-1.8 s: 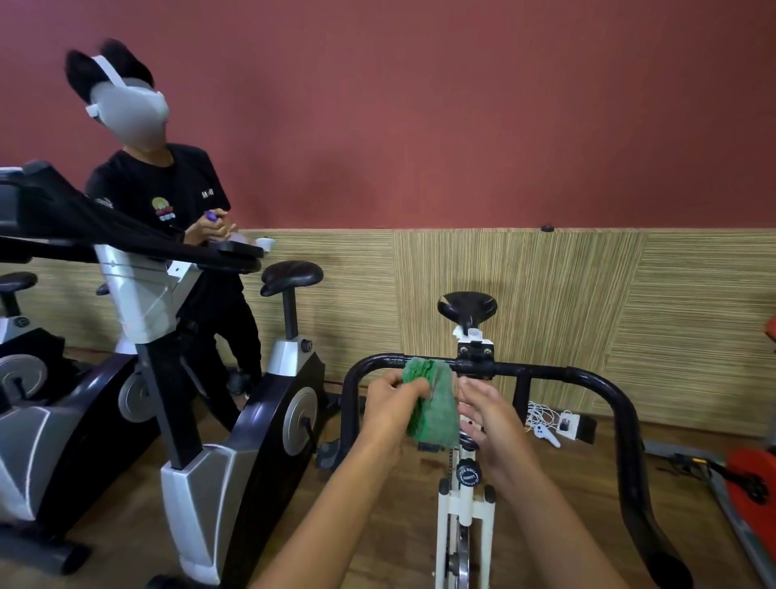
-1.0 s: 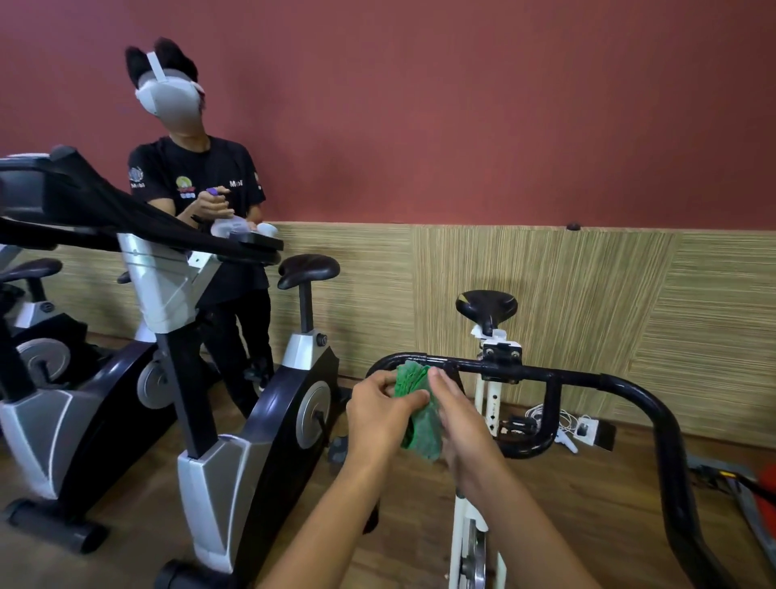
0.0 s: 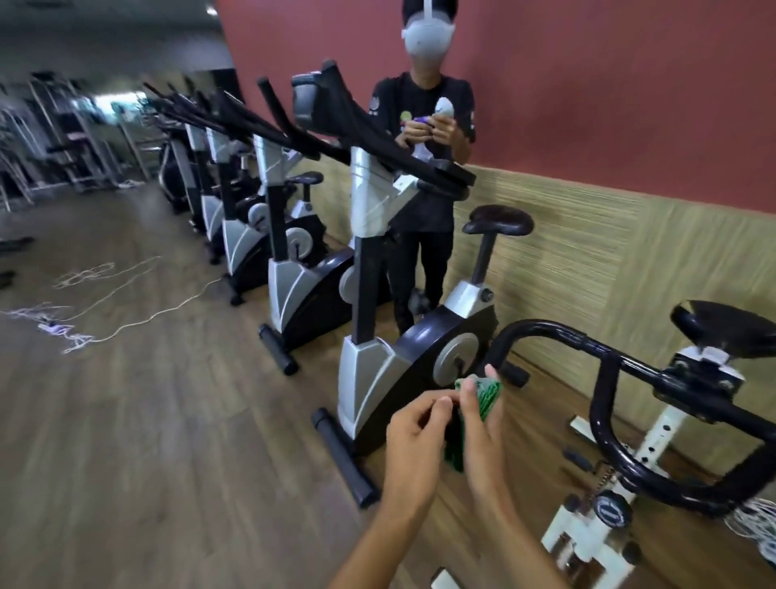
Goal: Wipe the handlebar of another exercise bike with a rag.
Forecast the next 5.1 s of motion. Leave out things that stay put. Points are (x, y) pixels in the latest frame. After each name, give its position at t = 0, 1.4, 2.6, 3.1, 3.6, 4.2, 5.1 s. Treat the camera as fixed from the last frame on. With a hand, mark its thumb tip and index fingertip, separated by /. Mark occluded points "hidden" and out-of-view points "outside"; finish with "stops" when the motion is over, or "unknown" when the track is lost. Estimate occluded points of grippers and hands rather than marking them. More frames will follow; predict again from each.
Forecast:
green checkered rag: (470, 409) (473, 409) (480, 397) hidden hidden (565, 323) (546, 340)
left hand: (445, 398)/(469, 394) (447, 413)/(437, 416) (448, 410)/(467, 410) (480, 405)/(469, 408) (481, 411)/(471, 410) (479, 412)/(474, 401) (471, 420)/(459, 398)
right hand: (469, 376)/(484, 353) (484, 416)/(490, 378) (495, 396)/(473, 384) unknown

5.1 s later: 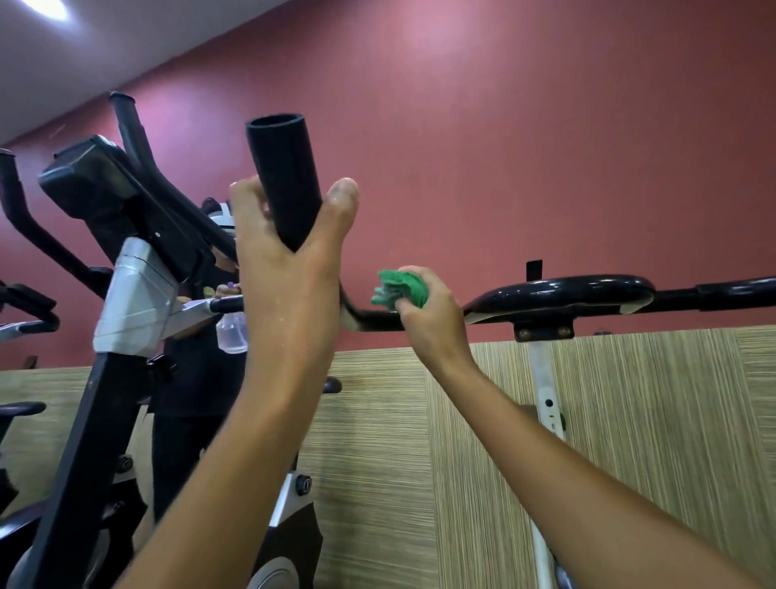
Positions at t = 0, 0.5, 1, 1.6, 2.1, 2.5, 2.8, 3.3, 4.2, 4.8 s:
green checkered rag: (400, 290) (389, 359) (445, 283) (493, 282) (494, 282) (564, 262) (610, 262) (545, 281) (648, 309) (637, 306)
left hand: (343, 183)/(313, 193) (394, 340)/(406, 326) (447, 290)/(452, 280) (468, 273)/(513, 272) (485, 276)/(499, 275) (554, 272)/(546, 248) (630, 274)/(587, 245) (556, 271)/(547, 236) (543, 254)/(538, 312) (536, 252)/(535, 305)
right hand: (403, 302)/(394, 275) (399, 333)/(399, 321) (624, 232)/(581, 277) (625, 250)/(643, 294) (627, 252)/(637, 287) (623, 254)/(638, 287) (622, 247)/(605, 272) (565, 213)/(531, 220) (658, 259)/(638, 250) (641, 254)/(607, 251)

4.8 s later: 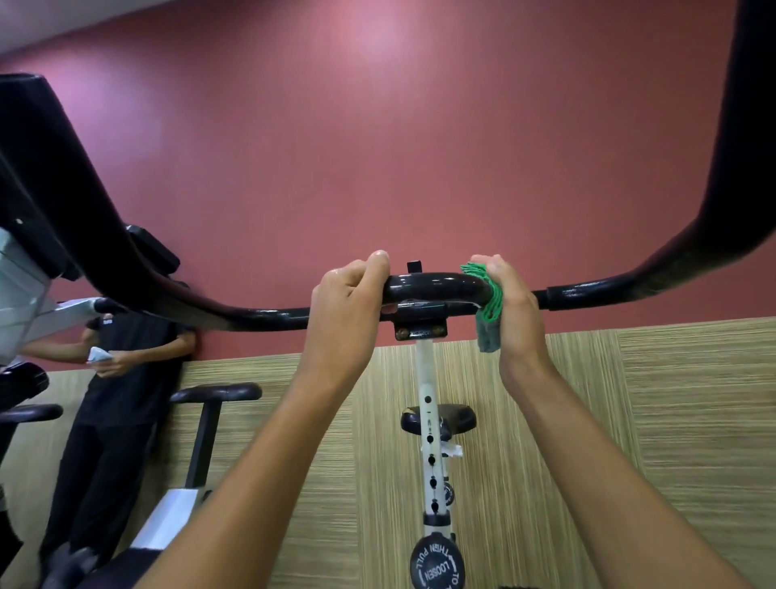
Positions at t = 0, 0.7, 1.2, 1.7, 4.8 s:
green checkered rag: (486, 305) (552, 401) (555, 334) (553, 287) (642, 404)
left hand: (380, 249)/(377, 301) (554, 362)/(507, 344) (562, 328)/(525, 293) (548, 301)/(537, 262) (734, 261)/(634, 215)
right hand: (484, 256)/(466, 253) (536, 366)/(507, 363) (713, 296)/(688, 298) (655, 220)/(627, 276) (630, 375)/(606, 373)

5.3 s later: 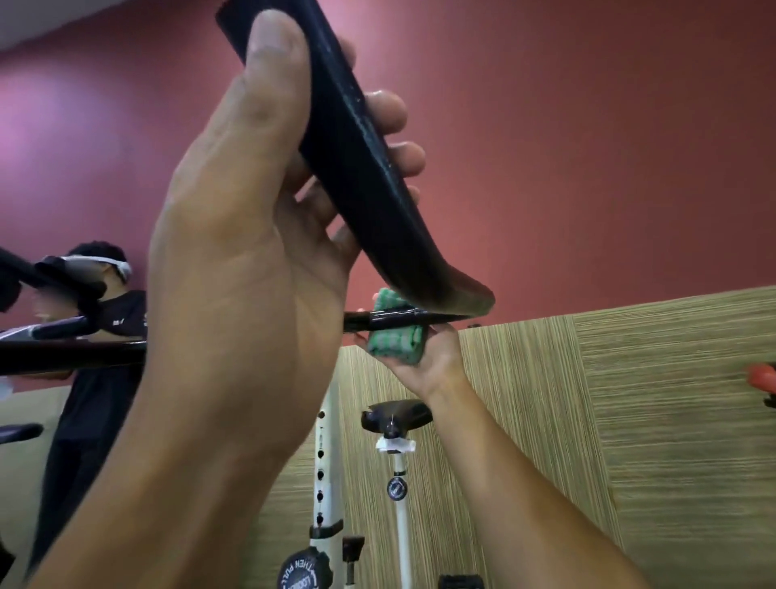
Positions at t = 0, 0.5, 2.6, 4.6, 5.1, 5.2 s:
green checkered rag: (477, 371) (464, 331) (20, 447) hidden hidden hidden

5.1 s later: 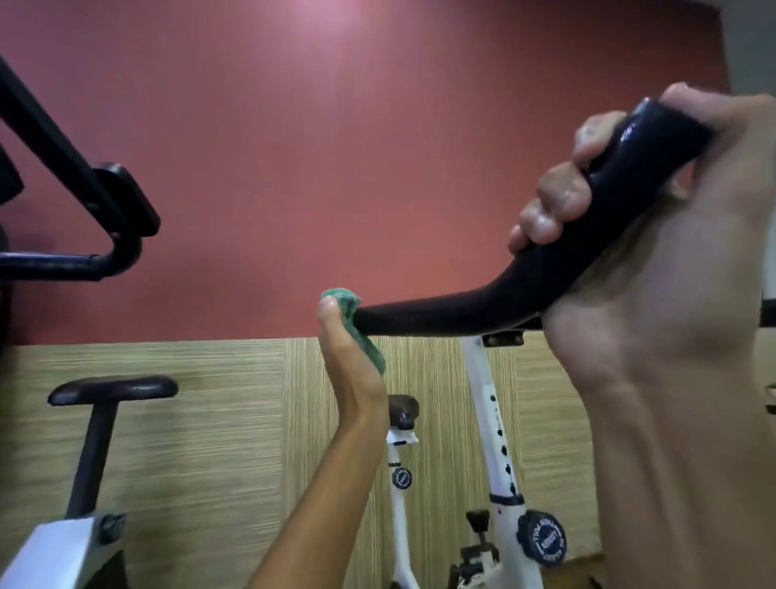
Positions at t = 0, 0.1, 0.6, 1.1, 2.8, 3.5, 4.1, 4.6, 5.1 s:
green checkered rag: hidden hidden hidden (525, 195) (357, 309) (425, 337) (466, 341) (544, 276) (595, 281)

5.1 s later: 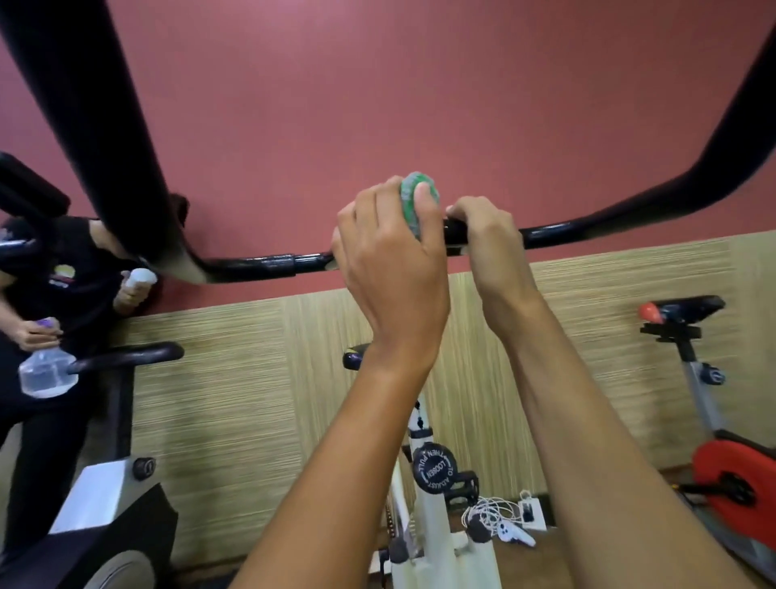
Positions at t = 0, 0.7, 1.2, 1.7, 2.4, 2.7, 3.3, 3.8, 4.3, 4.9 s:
green checkered rag: (417, 197) (440, 195) (444, 195) (451, 199) (477, 222) (481, 232) (469, 208) (464, 217) (463, 234) (473, 232)
left hand: (414, 186)/(403, 184) (447, 185)/(432, 185) (445, 189)/(428, 185) (378, 164)/(355, 145) (410, 203)/(416, 248) (408, 204)/(416, 247) (408, 200)/(414, 243) (415, 218)/(410, 210) (372, 244)/(365, 243) (375, 262)/(358, 249)
right hand: (451, 202)/(446, 225) (471, 202)/(449, 232) (511, 192)/(500, 183) (440, 199)/(416, 166) (485, 206)/(467, 208) (490, 216)/(470, 206) (441, 208)/(466, 192) (437, 212)/(486, 205) (446, 229)/(491, 237) (443, 215)/(490, 246)

